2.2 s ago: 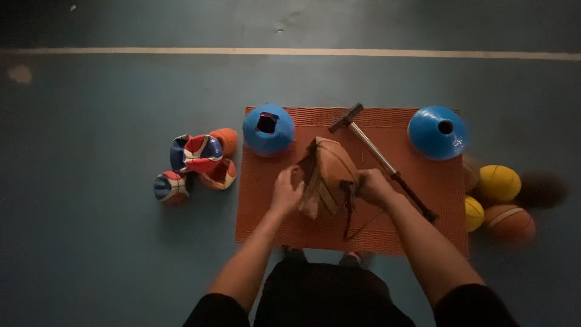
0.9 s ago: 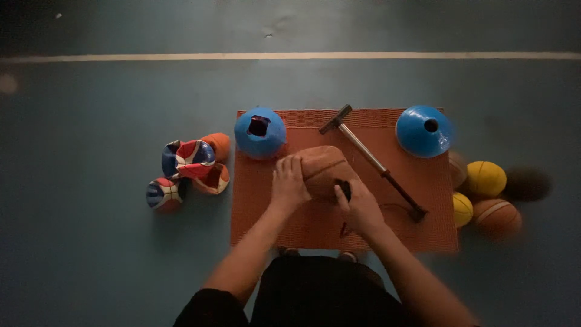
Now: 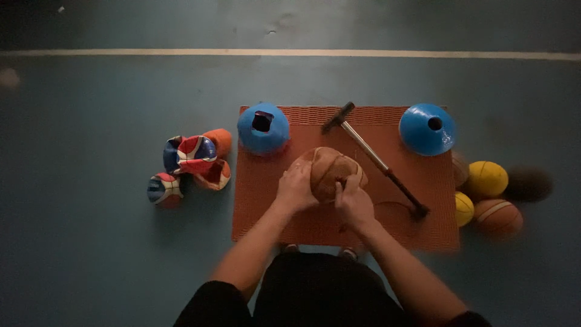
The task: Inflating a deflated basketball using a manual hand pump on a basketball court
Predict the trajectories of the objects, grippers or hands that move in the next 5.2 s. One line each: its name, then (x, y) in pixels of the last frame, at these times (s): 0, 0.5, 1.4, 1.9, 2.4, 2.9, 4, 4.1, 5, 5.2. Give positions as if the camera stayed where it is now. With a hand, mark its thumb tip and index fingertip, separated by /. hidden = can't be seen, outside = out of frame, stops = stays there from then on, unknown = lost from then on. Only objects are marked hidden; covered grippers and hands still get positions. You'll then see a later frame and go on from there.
brown basketball with cream stripes: (330, 174) (332, 174) (330, 172) (326, 170) (323, 171) (323, 170) (335, 202) (335, 206) (360, 222) (360, 222)
silver and black hand pump with hose: (379, 163) (379, 163) (379, 163) (379, 163) (379, 163) (379, 163) (392, 167) (392, 166) (377, 197) (365, 191)
left hand: (323, 204)/(312, 162) (319, 206)/(307, 168) (317, 211)/(306, 166) (316, 181)/(304, 164) (314, 183)/(305, 165) (310, 185)/(301, 166) (304, 166)/(302, 163) (300, 162)/(302, 158) (310, 171)/(309, 171) (315, 168)/(312, 170)
right hand: (340, 192)/(352, 176) (341, 192)/(347, 187) (338, 196)/(339, 184) (328, 191)/(342, 179) (335, 193)/(338, 177) (326, 190)/(338, 179) (460, 198)/(464, 198) (463, 195)/(467, 195) (445, 183)/(439, 176) (411, 180)/(413, 169)

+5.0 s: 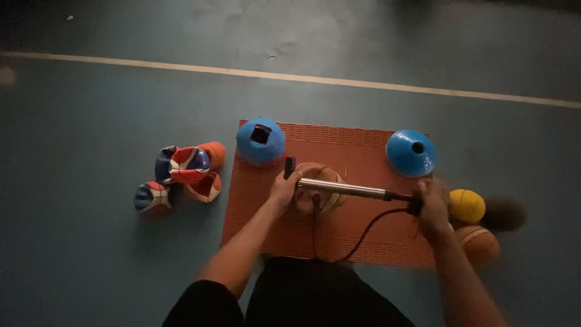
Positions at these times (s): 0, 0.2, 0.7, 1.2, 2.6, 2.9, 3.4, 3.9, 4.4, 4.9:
silver and black hand pump with hose: (354, 191) (343, 186) (361, 189) (357, 185) (361, 193) (349, 194) (339, 196) (342, 202) (343, 195) (357, 197)
left hand: (298, 174)/(297, 175) (303, 171)/(300, 174) (284, 167)/(270, 169) (302, 169)/(298, 170) (314, 174)/(307, 172) (271, 171)/(266, 168) (280, 171)/(274, 174) (293, 186)/(285, 182) (257, 172)/(256, 168) (310, 176)/(301, 169)
right hand: (421, 188)/(416, 183) (391, 187)/(393, 176) (472, 197)/(454, 179) (416, 179)/(410, 173) (411, 195)/(409, 187) (443, 208)/(438, 191) (401, 203)/(408, 195) (403, 194)/(399, 190) (436, 191)/(430, 185) (408, 187)/(406, 182)

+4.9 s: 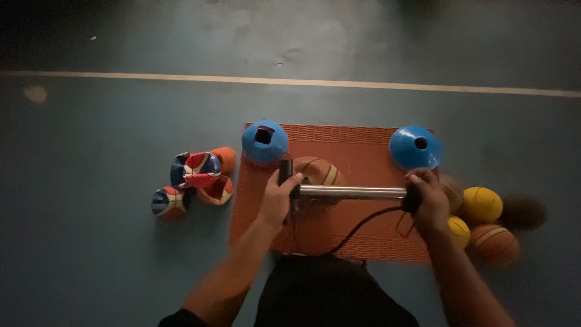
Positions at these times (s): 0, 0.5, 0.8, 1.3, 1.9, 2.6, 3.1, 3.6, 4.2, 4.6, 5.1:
silver and black hand pump with hose: (350, 193) (336, 184) (340, 186) (345, 191) (337, 187) (341, 200) (339, 196) (342, 208) (335, 197) (341, 200) (334, 200)
left hand: (304, 175)/(296, 168) (236, 168)/(235, 167) (265, 171)/(266, 174) (297, 174)/(293, 175) (241, 173)/(245, 173) (292, 181)/(287, 184) (246, 178)/(249, 182) (294, 186)/(288, 188) (237, 178)/(236, 180) (276, 187)/(271, 190) (288, 185)/(275, 181)
right hand: (406, 181)/(404, 177) (444, 180)/(446, 182) (439, 163)/(425, 175) (400, 185)/(402, 175) (437, 182)/(436, 173) (404, 181)/(407, 189) (444, 186)/(436, 187) (401, 196)/(398, 200) (452, 186)/(453, 192) (416, 194)/(415, 188) (404, 184)/(403, 188)

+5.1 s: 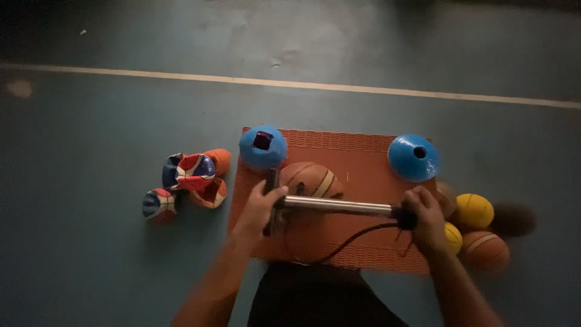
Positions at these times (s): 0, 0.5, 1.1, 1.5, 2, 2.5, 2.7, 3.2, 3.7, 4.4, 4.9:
silver and black hand pump with hose: (338, 206) (342, 194) (346, 203) (343, 196) (335, 199) (342, 202) (342, 199) (346, 203) (345, 206) (341, 194) (349, 201)
left hand: (293, 189)/(280, 183) (248, 172)/(250, 175) (298, 185)/(293, 187) (258, 178)/(252, 173) (268, 182)/(262, 184) (288, 183)/(281, 186) (255, 179)/(249, 179) (268, 183)/(270, 185) (297, 190)/(292, 193) (259, 177)/(259, 180) (298, 182)/(294, 181)
right hand: (409, 193)/(408, 197) (442, 196)/(443, 189) (395, 206)/(402, 198) (438, 197)/(441, 188) (421, 184)/(426, 188) (411, 186)/(413, 191) (440, 188)/(447, 191) (437, 186)/(432, 191) (406, 188)/(407, 198) (442, 181)/(436, 186) (415, 186)/(410, 199)

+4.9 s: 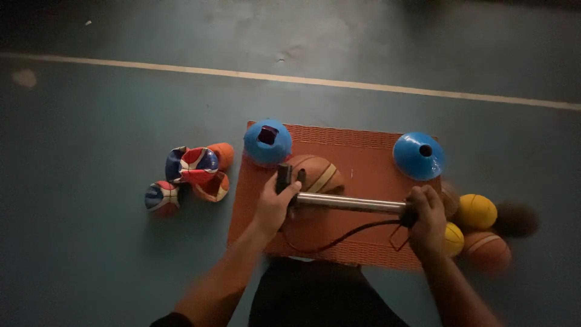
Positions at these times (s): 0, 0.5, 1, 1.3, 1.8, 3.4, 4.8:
silver and black hand pump with hose: (347, 203) (337, 195) (348, 202) (346, 209) (343, 199) (335, 201) (330, 200)
left hand: (296, 183)/(292, 182) (239, 173)/(242, 173) (268, 182)/(269, 187) (290, 191)/(290, 193) (249, 178)/(252, 182) (257, 187)/(245, 185) (234, 183)/(234, 180)
right hand: (413, 188)/(408, 201) (451, 189)/(448, 189) (441, 192)/(432, 195) (427, 193)/(414, 206) (451, 187)/(443, 192) (437, 191)/(440, 194) (441, 192)/(439, 188)

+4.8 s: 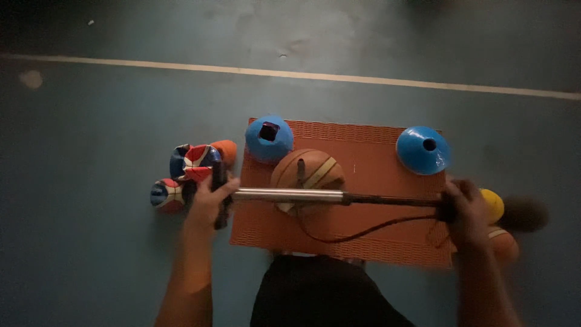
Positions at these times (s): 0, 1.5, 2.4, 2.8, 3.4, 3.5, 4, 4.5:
silver and black hand pump with hose: (332, 196) (345, 191) (345, 195) (336, 187) (343, 198) (344, 197) (332, 192) (345, 196)
left hand: (236, 181)/(235, 178) (250, 178)/(253, 178) (278, 180)/(271, 175) (239, 171)/(235, 170) (293, 174)/(287, 177) (298, 176)/(292, 180) (231, 173)/(234, 178) (268, 175)/(267, 180)
right hand: (447, 187)/(444, 183) (456, 179)/(457, 180) (432, 182)/(436, 188) (449, 192)/(450, 184) (407, 189)/(408, 195) (399, 197)/(402, 193) (448, 189)/(447, 183) (442, 181)/(432, 191)

